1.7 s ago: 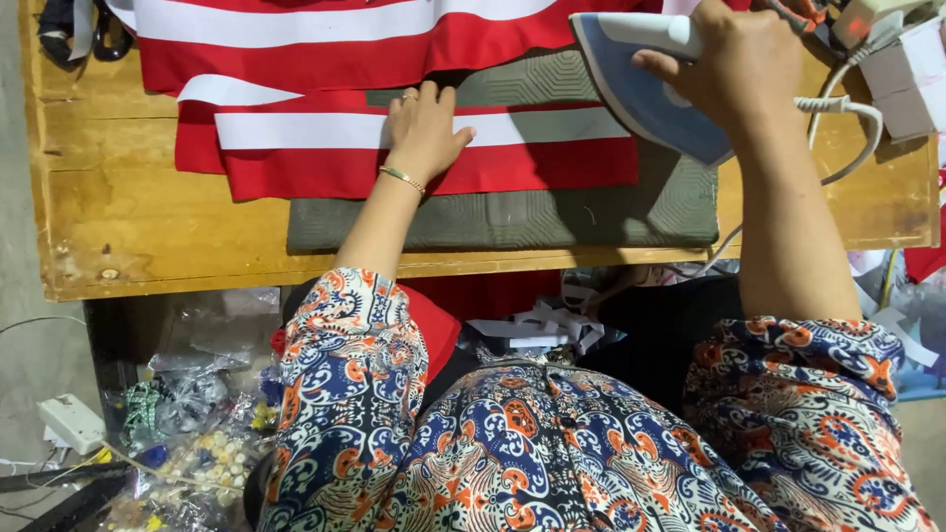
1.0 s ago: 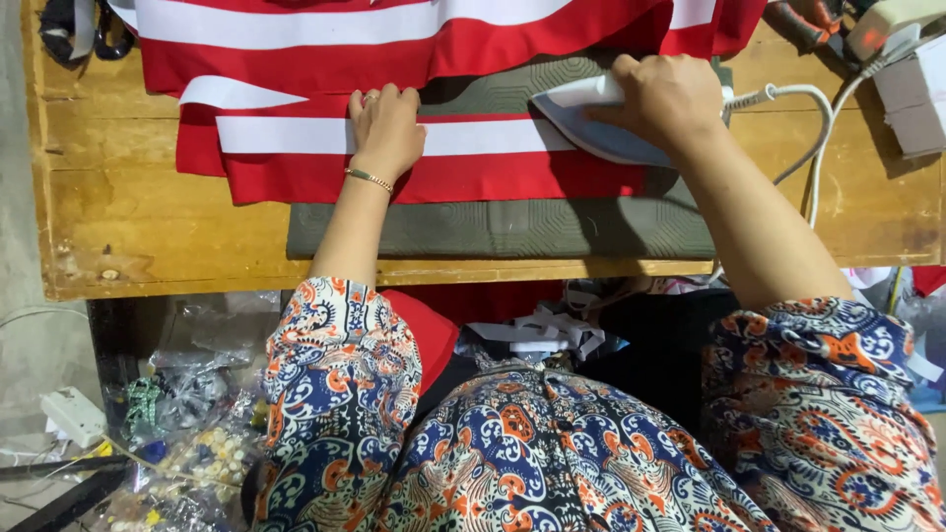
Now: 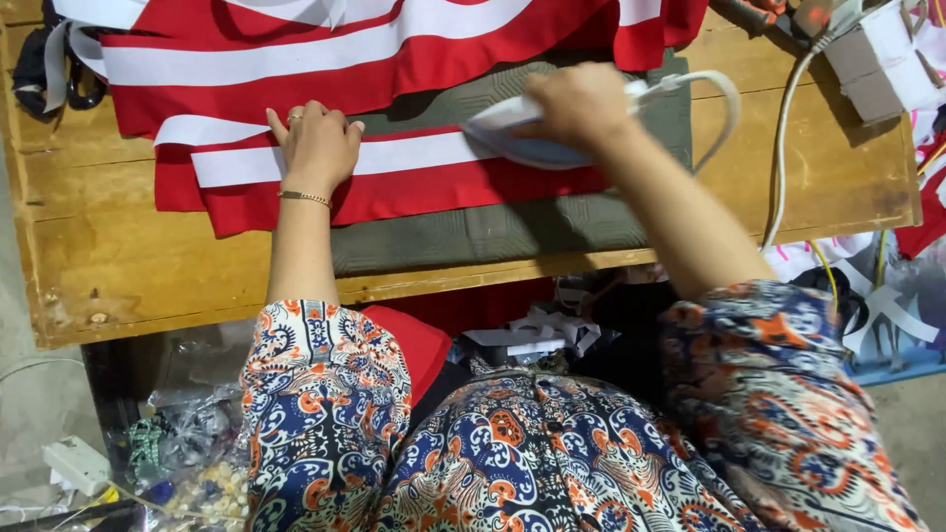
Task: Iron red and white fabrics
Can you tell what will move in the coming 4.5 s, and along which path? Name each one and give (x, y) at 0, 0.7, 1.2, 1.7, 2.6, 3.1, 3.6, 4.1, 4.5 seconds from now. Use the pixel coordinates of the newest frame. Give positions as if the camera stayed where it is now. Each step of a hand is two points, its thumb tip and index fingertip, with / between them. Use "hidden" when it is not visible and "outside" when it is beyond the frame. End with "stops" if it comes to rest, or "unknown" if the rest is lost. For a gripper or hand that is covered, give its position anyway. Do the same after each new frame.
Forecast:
blue and white clothes iron: (550, 127) (558, 134) (475, 142) (615, 121) (616, 123) (465, 148) (609, 124) (457, 146) (512, 138)
right hand: (510, 135)/(545, 99) (516, 151)/(557, 112) (433, 150)/(459, 114) (573, 134)/(620, 96) (575, 129)/(623, 90) (425, 159)/(455, 120) (568, 129)/(618, 94) (414, 158)/(445, 120) (469, 145)/(505, 116)

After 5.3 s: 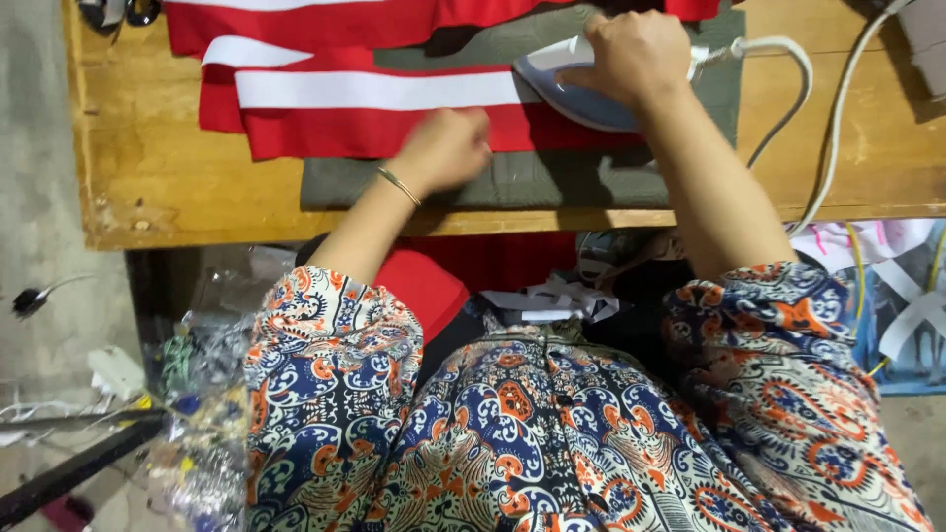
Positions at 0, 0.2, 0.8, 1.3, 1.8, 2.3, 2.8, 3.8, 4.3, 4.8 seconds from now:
blue and white clothes iron: (603, 83) (614, 75) (603, 75) (529, 95) (644, 103) (465, 114) (697, 108) (834, 32) (843, 57) (843, 57)
red fabric strip with white band: (436, 108) (436, 108) (436, 108) (436, 108) (436, 108) (436, 108) (436, 108) (436, 108) (459, 138) (438, 143)
left hand: (473, 151)/(471, 149) (482, 241)/(475, 245) (403, 241)/(379, 231) (341, 168)/(322, 174) (362, 96)/(344, 103) (356, 99)/(336, 99) (373, 91)/(368, 76) (427, 104)/(426, 88) (456, 87)/(460, 83) (530, 112)/(512, 98)
right hand: (559, 84)/(602, 47) (567, 78)/(619, 47) (553, 74)/(600, 44) (480, 103)/(522, 62) (604, 109)/(651, 70) (425, 125)/(456, 82) (666, 109)/(707, 75) (813, 47)/(843, 55) (772, 114)/(811, 106) (618, 116)/(636, 117)

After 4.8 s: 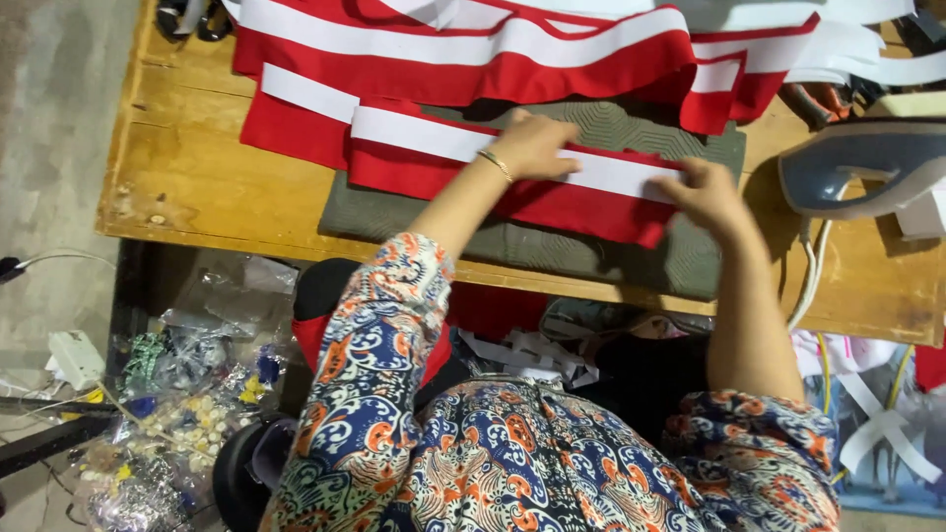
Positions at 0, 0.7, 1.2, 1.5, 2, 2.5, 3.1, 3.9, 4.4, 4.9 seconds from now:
blue and white clothes iron: (865, 167) (865, 167) (865, 167) (865, 167) (865, 167) (865, 167) (865, 167) (865, 167) (889, 155) (900, 112)
red fabric strip with white band: (500, 167) (545, 180) (548, 185) (548, 184) (546, 190) (544, 183) (545, 190) (546, 174) stops
left hand: (577, 164)/(564, 150) (450, 145)/(441, 127) (397, 119)/(399, 133) (389, 117)/(397, 126) (397, 124)/(386, 125) (409, 157)/(391, 133) (394, 143)/(382, 139) (629, 249)/(643, 204) (638, 239)/(641, 197) (600, 184)/(598, 165)
right hand: (654, 182)/(671, 187) (761, 201)/(774, 176) (684, 204)/(696, 189) (702, 208)/(679, 201) (703, 212)/(682, 202) (638, 199)/(645, 194) (643, 200)/(637, 193) (784, 167)/(787, 185) (880, 182)/(919, 164) (913, 76)/(935, 105)

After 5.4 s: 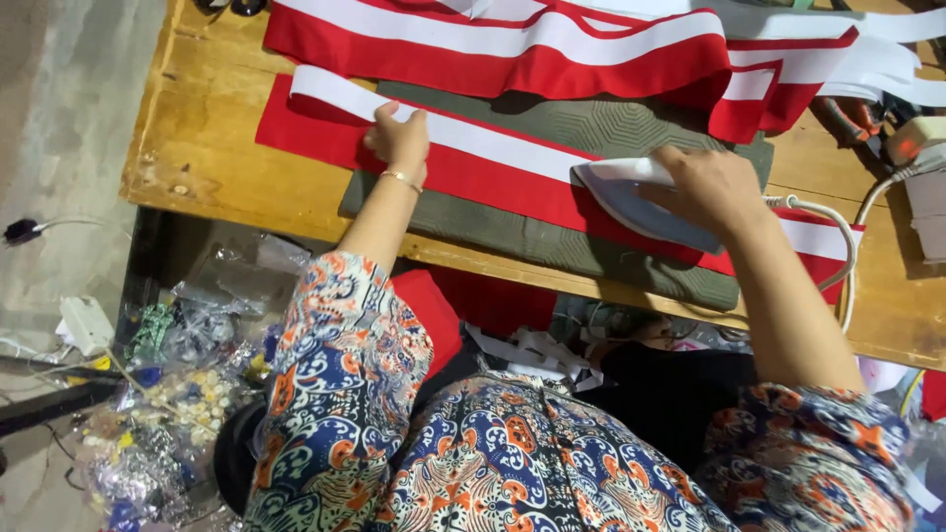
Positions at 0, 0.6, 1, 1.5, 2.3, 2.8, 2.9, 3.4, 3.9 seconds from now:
blue and white clothes iron: (665, 199) (583, 170) (685, 195) (573, 169) (727, 222) (610, 183) (571, 178) (665, 198) (645, 180)
left hand: (422, 114)/(396, 105) (394, 117)/(391, 101) (384, 127)/(388, 107) (382, 131)/(389, 112) (384, 135)/(385, 118) (390, 138)/(392, 129) (386, 139)/(388, 130) (392, 135)/(399, 127) (395, 132)/(400, 125)
right hand: (638, 196)/(662, 167) (554, 167)/(594, 141) (656, 185)/(703, 167) (532, 164)/(581, 141) (709, 205)/(747, 196) (575, 173)/(615, 161) (537, 175)/(574, 155) (637, 199)/(671, 178) (606, 162)/(643, 158)

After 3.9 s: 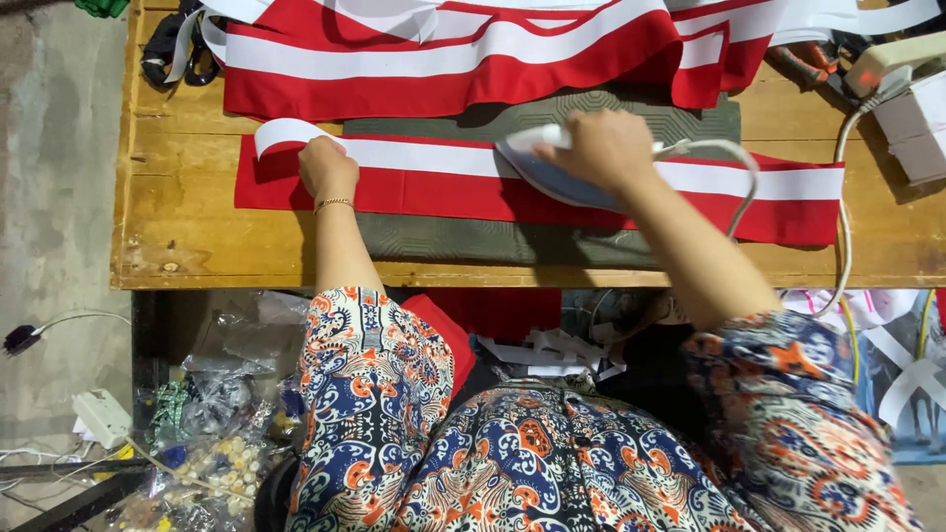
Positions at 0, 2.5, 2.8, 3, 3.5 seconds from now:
blue and white clothes iron: (579, 163) (615, 178) (615, 178) (612, 172) (479, 163)
left hand: (339, 165)/(343, 157) (404, 164)/(382, 156) (400, 160)/(360, 141) (396, 161)/(359, 153) (359, 163)/(357, 163)

